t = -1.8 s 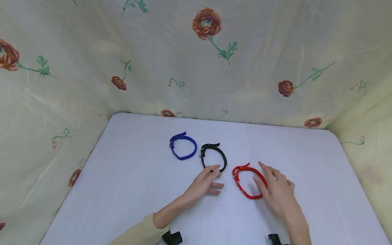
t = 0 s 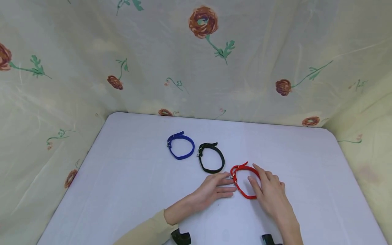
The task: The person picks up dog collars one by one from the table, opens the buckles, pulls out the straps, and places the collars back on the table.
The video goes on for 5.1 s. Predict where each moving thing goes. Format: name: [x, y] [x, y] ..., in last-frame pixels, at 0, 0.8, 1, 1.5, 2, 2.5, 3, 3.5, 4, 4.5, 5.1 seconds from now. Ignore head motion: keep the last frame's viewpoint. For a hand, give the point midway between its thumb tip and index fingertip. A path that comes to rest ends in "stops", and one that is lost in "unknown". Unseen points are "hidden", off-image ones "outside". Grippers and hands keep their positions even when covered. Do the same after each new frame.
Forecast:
red dog collar: [247, 182] [244, 185] [241, 188] [236, 191] [228, 193] [220, 197] [217, 200] [217, 202] [216, 201] [214, 196] [215, 196]
left hand: [234, 170] [234, 178] [234, 181] [228, 180] [219, 178] [213, 178] [215, 181] [217, 186] [217, 188] [214, 179] [214, 180]
right hand: [254, 169] [253, 169] [250, 171] [245, 173] [237, 176] [231, 178] [226, 180] [222, 187] [217, 190] [215, 180] [216, 182]

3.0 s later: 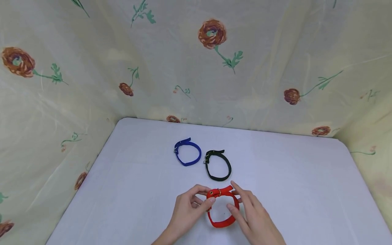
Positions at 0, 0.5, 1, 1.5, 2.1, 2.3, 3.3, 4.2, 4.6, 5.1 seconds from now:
right hand: [232, 188] [228, 195] [223, 197] [221, 187] [222, 190] [224, 190] [219, 194] stops

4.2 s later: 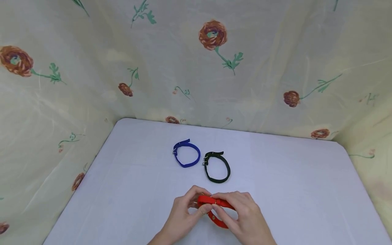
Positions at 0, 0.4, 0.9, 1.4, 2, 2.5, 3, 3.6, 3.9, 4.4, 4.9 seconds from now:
red dog collar: [218, 209] [216, 208] [218, 212] [219, 215] [223, 213] [224, 217] [217, 212] [212, 210] stops
left hand: [218, 193] [217, 194] [216, 194] [212, 192] [208, 189] [213, 190] [215, 193] [218, 198] [218, 200] stops

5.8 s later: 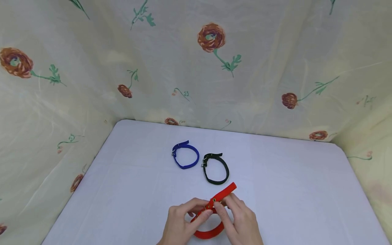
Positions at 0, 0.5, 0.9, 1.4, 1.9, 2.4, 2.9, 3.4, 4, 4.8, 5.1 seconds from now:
right hand: [219, 196] [218, 199] [216, 202] [217, 203] [220, 204] [217, 205] [222, 202] [227, 195] [224, 198] stops

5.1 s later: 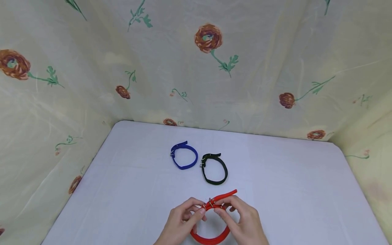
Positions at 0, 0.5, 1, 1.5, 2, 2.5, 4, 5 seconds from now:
red dog collar: [211, 220] [212, 219] [211, 221] [208, 222] [208, 222] [206, 223] [212, 223] [235, 236]
left hand: [213, 201] [214, 200] [211, 201] [212, 200] [211, 201] [211, 200] [211, 202] [205, 206]
right hand: [221, 200] [224, 196] [222, 198] [219, 199] [220, 201] [219, 201] [226, 196] [246, 185]

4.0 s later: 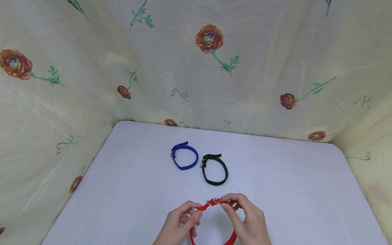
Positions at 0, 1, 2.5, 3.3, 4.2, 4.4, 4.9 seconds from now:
red dog collar: [213, 223] [235, 237] [216, 191] [218, 183] [216, 190] stops
left hand: [211, 203] [206, 206] [167, 174] [172, 173] [174, 178] [173, 179] [169, 179]
right hand: [227, 196] [246, 186] [281, 173] [274, 173] [268, 185] [268, 186] [269, 188]

